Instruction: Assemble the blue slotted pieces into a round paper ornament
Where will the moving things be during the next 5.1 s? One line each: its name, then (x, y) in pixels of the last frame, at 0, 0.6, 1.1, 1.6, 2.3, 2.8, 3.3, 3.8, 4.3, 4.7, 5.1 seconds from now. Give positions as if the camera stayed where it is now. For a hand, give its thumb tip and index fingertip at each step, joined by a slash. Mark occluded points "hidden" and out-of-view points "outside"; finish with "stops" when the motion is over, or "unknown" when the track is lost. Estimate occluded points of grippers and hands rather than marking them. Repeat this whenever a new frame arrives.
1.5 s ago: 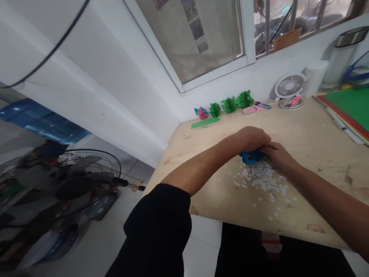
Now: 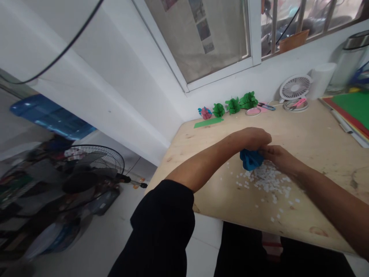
blue slotted paper ornament: (251, 158) (252, 157) (254, 144) (257, 143) (257, 143) (256, 143) (255, 143) (254, 144) stops
left hand: (257, 146)/(259, 149) (259, 140)/(263, 139) (268, 158)/(245, 134) (267, 157)/(248, 138) (256, 152)/(250, 141) (256, 151)/(249, 142) (255, 151)/(249, 143) (250, 153)/(248, 148) (249, 152)/(248, 155) (250, 153)/(247, 153) (251, 152)/(246, 149)
right hand: (255, 154)/(254, 157) (257, 151)/(253, 155) (259, 145)/(255, 147) (260, 143)/(258, 146) (258, 145)/(258, 146) (257, 146)/(256, 146) (261, 146)/(255, 145) (260, 147)/(254, 145) stops

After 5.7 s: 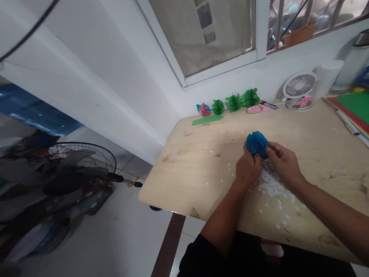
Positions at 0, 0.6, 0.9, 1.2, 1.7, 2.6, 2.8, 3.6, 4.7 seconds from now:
left hand: (257, 154)/(248, 143) (257, 154)/(257, 150) (254, 154)/(253, 154) (254, 155)/(251, 152) (256, 154)/(253, 152) (259, 152)/(257, 153) (258, 153)/(258, 156) (255, 157)/(256, 161) (254, 156)/(253, 154)

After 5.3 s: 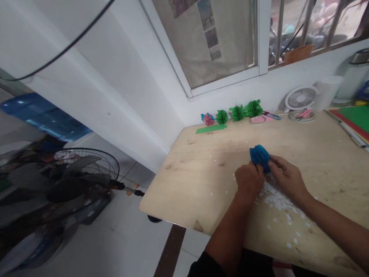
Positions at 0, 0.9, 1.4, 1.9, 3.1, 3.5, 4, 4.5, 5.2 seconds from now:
blue slotted paper ornament: (260, 158) (268, 155) (263, 153) (261, 154) (257, 154) (259, 153) (266, 151) (264, 151) (258, 158)
left hand: (258, 164)/(255, 170) (271, 171)/(268, 168) (274, 170)/(268, 168) (272, 170)/(263, 174) (269, 166)/(266, 169) (273, 168)/(267, 170) (272, 167)/(267, 166) (261, 157)/(257, 155) (258, 159)/(256, 154)
right hand: (268, 163)/(263, 158) (274, 155)/(272, 155) (273, 157)/(266, 153) (267, 161)/(264, 152) (267, 162)/(261, 152) (269, 158)/(264, 151) (272, 158)/(273, 148) (269, 163)/(270, 149) (265, 169)/(259, 158)

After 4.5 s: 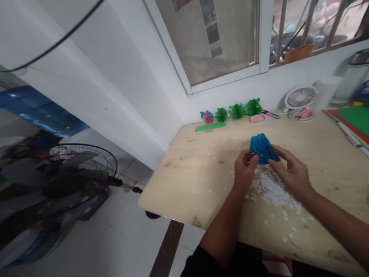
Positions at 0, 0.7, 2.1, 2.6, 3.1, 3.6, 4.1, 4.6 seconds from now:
blue slotted paper ornament: (264, 148) (257, 155) (260, 153) (260, 154) (260, 153) (257, 155) stops
right hand: (268, 161)/(269, 147) (264, 167)/(258, 155) (267, 163)/(262, 154) (267, 162)/(267, 154) (264, 164)/(263, 158) (260, 167)/(257, 159) (270, 158)/(268, 148) (270, 161)/(266, 153)

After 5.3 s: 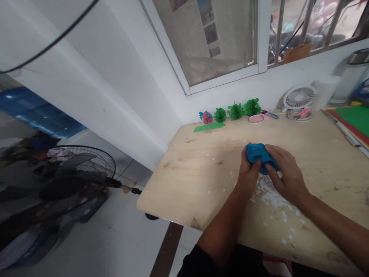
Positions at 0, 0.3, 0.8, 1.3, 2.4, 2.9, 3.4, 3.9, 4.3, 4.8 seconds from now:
blue slotted paper ornament: (261, 157) (256, 156) (254, 155) (262, 161) (260, 165) (258, 163) (257, 160) (260, 161) stops
left hand: (261, 159)/(251, 146) (260, 157)/(252, 148) (260, 155)/(256, 151) (264, 159)/(258, 149) (253, 155)/(252, 147) (253, 157)/(252, 147) (254, 158)/(252, 147) (262, 160)/(255, 147) stops
right hand: (266, 166)/(265, 148) (261, 168)/(260, 150) (259, 170)/(253, 156) (267, 165)/(262, 154) (261, 170)/(254, 157) (261, 171)/(254, 158) (261, 171)/(254, 157) (264, 169)/(257, 154) stops

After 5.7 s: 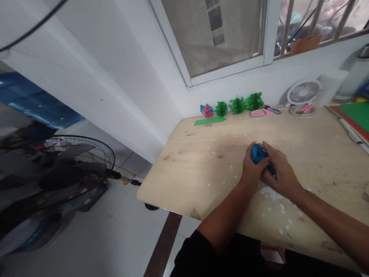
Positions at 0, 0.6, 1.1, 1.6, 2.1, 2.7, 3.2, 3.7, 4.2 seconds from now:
left hand: (273, 157)/(257, 143) (255, 154)/(250, 138) (253, 156)/(249, 137) (255, 156)/(248, 137) (261, 157)/(250, 137) (267, 158)/(254, 138) (268, 160)/(255, 137) (271, 165)/(256, 135) (268, 162)/(255, 137)
right hand: (262, 167)/(264, 145) (272, 155)/(274, 137) (267, 158)/(259, 147) (266, 160)/(257, 146) (267, 159)/(261, 144) (268, 157)/(263, 144) (269, 156)/(265, 143) (270, 154)/(269, 140) (271, 157)/(265, 145)

